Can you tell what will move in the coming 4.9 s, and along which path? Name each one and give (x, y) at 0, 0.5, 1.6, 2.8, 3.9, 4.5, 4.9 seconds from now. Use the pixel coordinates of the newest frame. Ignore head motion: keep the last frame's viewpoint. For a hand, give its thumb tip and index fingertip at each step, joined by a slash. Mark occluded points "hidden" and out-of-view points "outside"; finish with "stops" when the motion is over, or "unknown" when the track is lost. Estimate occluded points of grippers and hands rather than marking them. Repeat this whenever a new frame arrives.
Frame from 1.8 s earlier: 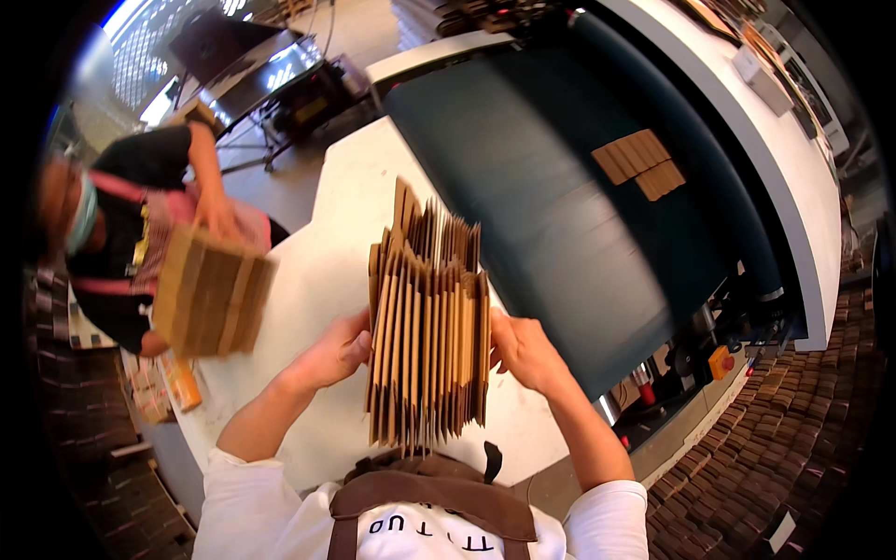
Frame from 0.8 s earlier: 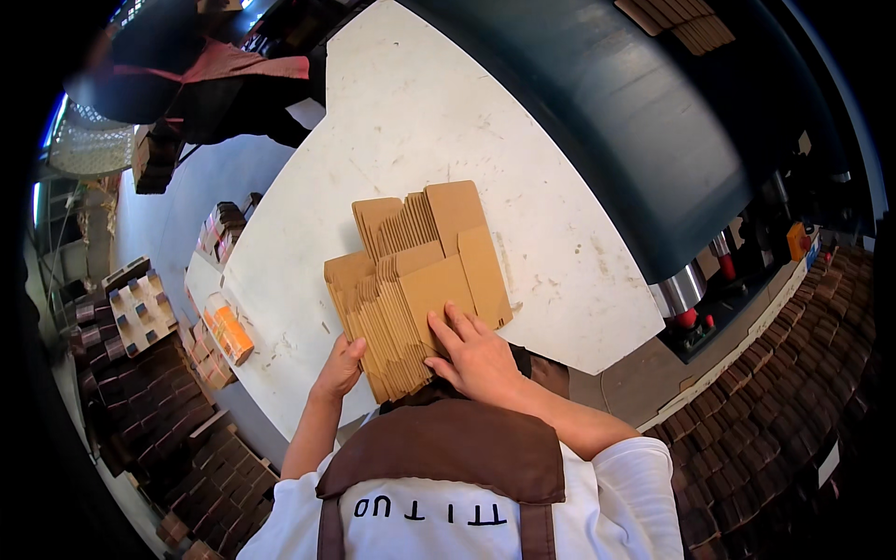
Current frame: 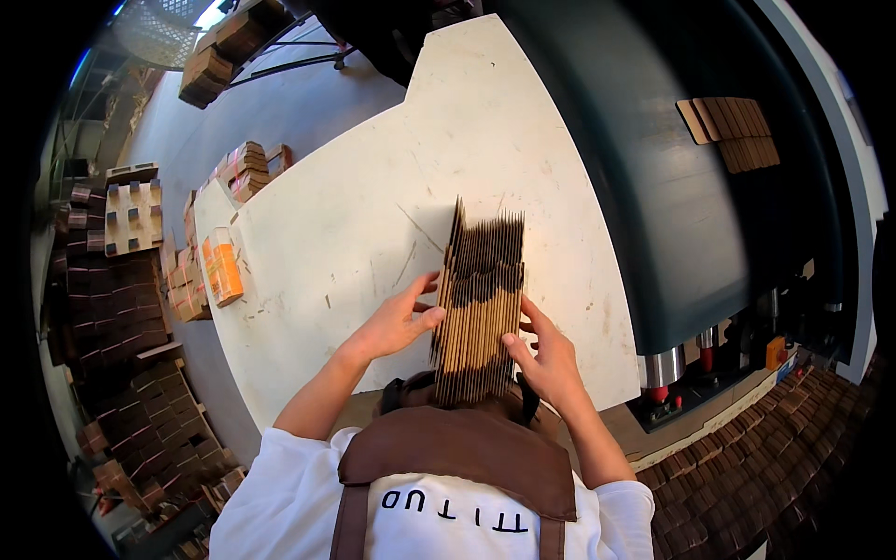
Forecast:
stack of flat brown cardboard box blanks: (479, 308) (478, 306) (368, 286) (429, 317) (425, 310) stops
left hand: (444, 313)/(434, 269) (471, 317)/(432, 244) unknown
right hand: (504, 338)/(527, 301) (512, 251)/(507, 244) (375, 393)/(367, 344) (457, 347)/(476, 305) (503, 344)/(508, 313) (508, 341)/(512, 314) (509, 340)/(511, 315)

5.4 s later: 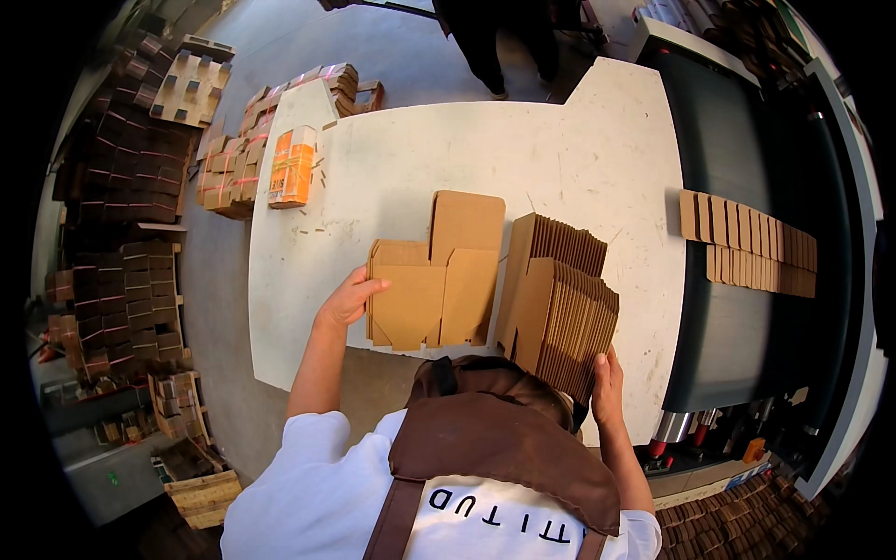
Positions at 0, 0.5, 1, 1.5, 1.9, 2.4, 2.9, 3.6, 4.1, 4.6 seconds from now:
stack of flat brown cardboard box blanks: (529, 301) (529, 303) (494, 292) (492, 288) (491, 288) (490, 288) (528, 297) (506, 293) (543, 299) (555, 294)
left hand: (388, 283)/(401, 264) (386, 281)/(399, 264) (435, 290)/(440, 287) (420, 285)/(427, 282) (417, 285)/(425, 282) (417, 284)/(425, 281) (490, 312)/(486, 281) (473, 325)/(472, 288) (513, 345)/(531, 330) (498, 348)/(512, 336)
right hand: (601, 354)/(596, 333) (600, 354)/(596, 333) (486, 360)/(514, 313) (481, 356)/(496, 309) (480, 357)/(502, 310) (484, 352)/(504, 308) (536, 339)/(561, 304) (559, 295)/(537, 289) (615, 192)/(607, 191) (559, 108)/(542, 107)

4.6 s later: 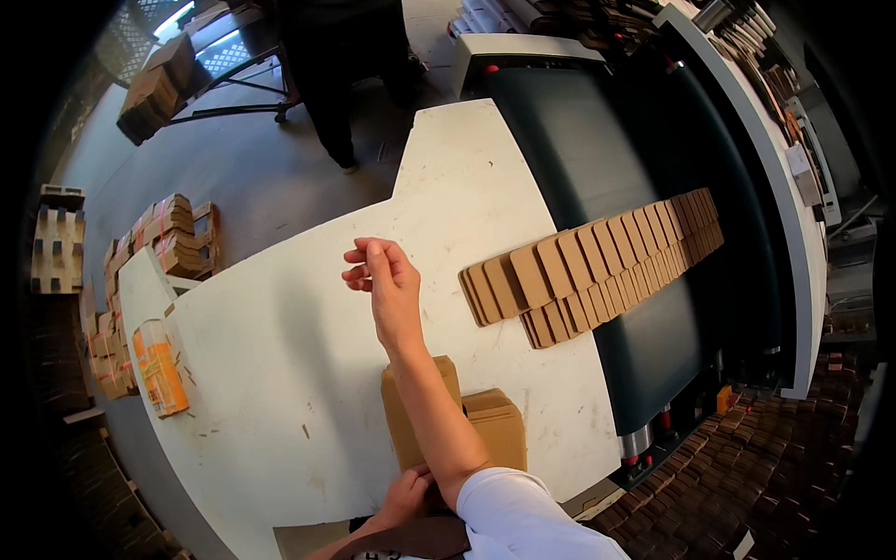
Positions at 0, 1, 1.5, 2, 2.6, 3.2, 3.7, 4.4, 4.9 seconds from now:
stack of flat brown cardboard box blanks: (459, 424) (449, 433) (447, 430) (324, 453) (170, 368) (172, 361) stops
single flat brown cardboard box blank: hidden hidden hidden hidden hidden hidden hidden (575, 274) (463, 434)
left hand: (431, 488)/(438, 475) (438, 484)/(438, 468) (452, 482)/(440, 462) (311, 489)/(315, 444) (139, 417)/(133, 406) (328, 442)/(328, 430) (518, 383)/(518, 373) (546, 261)/(544, 264) (302, 394)/(317, 382)
right hand: (375, 242)/(356, 245) (466, 299)/(450, 298) (510, 408)/(508, 417) (344, 472)/(347, 422) (196, 412)/(196, 377) (388, 468)/(385, 444) (583, 379)/(575, 369) (609, 326)/(613, 311) (598, 376)/(605, 341)

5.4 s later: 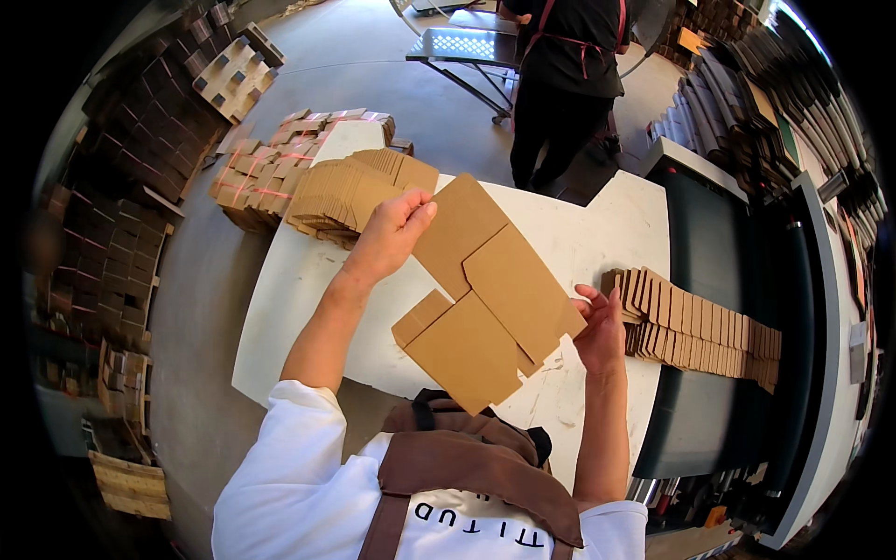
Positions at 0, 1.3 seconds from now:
single flat brown cardboard box blank: (479, 295) (488, 318)
left hand: (434, 209)/(436, 216) (466, 314)/(464, 294)
right hand: (610, 288)/(575, 292) (542, 333)/(530, 342)

